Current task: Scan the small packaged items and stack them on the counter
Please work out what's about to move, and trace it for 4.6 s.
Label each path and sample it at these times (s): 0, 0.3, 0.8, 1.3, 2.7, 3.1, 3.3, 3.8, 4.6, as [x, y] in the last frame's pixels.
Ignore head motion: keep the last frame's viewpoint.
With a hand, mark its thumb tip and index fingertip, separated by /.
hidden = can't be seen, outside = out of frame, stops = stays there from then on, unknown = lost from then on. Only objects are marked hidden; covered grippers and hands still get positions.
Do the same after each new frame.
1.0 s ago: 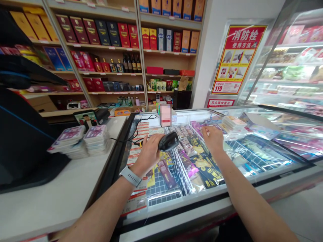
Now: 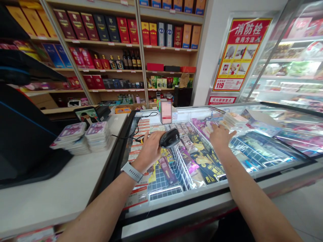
small clear box with purple label: hidden [207, 126] [199, 124] [196, 125] [192, 132] [193, 132] [193, 133] [191, 128] [190, 123]
right hand: [215, 131]/[213, 126] [211, 128]/[209, 124] [202, 126]/[202, 128] [201, 128]/[203, 126] [198, 132]/[197, 130] [200, 132]/[198, 129] [200, 132]/[198, 130] [199, 131]/[197, 129] [195, 128]/[196, 128]

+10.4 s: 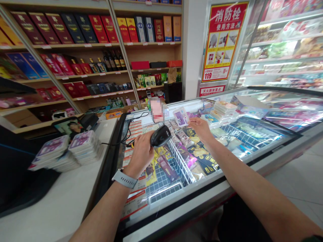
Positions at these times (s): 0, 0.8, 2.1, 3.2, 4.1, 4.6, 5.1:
small clear box with purple label: [181, 117] [182, 117] [93, 132] [80, 137] stops
right hand: [186, 122]/[189, 121] [187, 122]/[189, 121] [103, 135]/[101, 137] [74, 139]/[91, 134] [119, 124]/[124, 119] [162, 116]/[164, 113] [185, 120]/[184, 116]

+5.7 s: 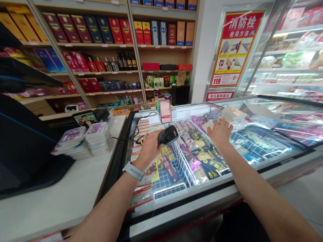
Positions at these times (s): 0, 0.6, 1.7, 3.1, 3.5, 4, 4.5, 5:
small clear box with blue label: [211, 125] [211, 125] [214, 126] [206, 126] [205, 124] [200, 124] [196, 122] [193, 122]
right hand: [210, 127]/[214, 122] [214, 131]/[216, 126] [210, 128]/[209, 124] [207, 123]/[207, 123] [205, 127]/[208, 119] [202, 125]/[202, 121] [199, 127]/[200, 125] [196, 127]/[199, 126]

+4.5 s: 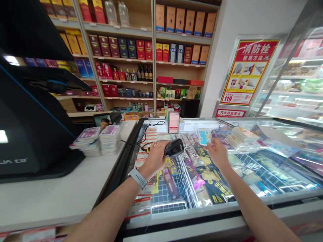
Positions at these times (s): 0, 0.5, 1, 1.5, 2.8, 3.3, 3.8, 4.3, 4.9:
small clear box with blue label: [204, 138] [202, 137] [199, 137] stops

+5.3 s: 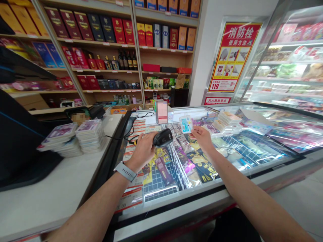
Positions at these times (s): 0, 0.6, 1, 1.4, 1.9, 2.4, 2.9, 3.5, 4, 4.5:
small clear box with blue label: [186, 124] [186, 125] [186, 125] [186, 125] [186, 125] [146, 118] [82, 116] [78, 125] [75, 125] [78, 125]
left hand: [152, 145]/[161, 134] [152, 145]/[160, 134] [151, 145]/[160, 134] [151, 146]/[161, 134] [151, 145]/[160, 134] [153, 146]/[160, 136] [158, 141]/[161, 136] [156, 142]/[159, 134] [152, 142]/[158, 133] [151, 143]/[157, 137]
right hand: [190, 130]/[191, 129] [190, 129]/[191, 129] [190, 130]/[191, 130] [190, 130]/[191, 129] [190, 127]/[192, 128] [156, 123]/[157, 120] [90, 122]/[86, 119] [88, 130]/[87, 131] [94, 133]/[93, 130] [138, 130]/[136, 126]

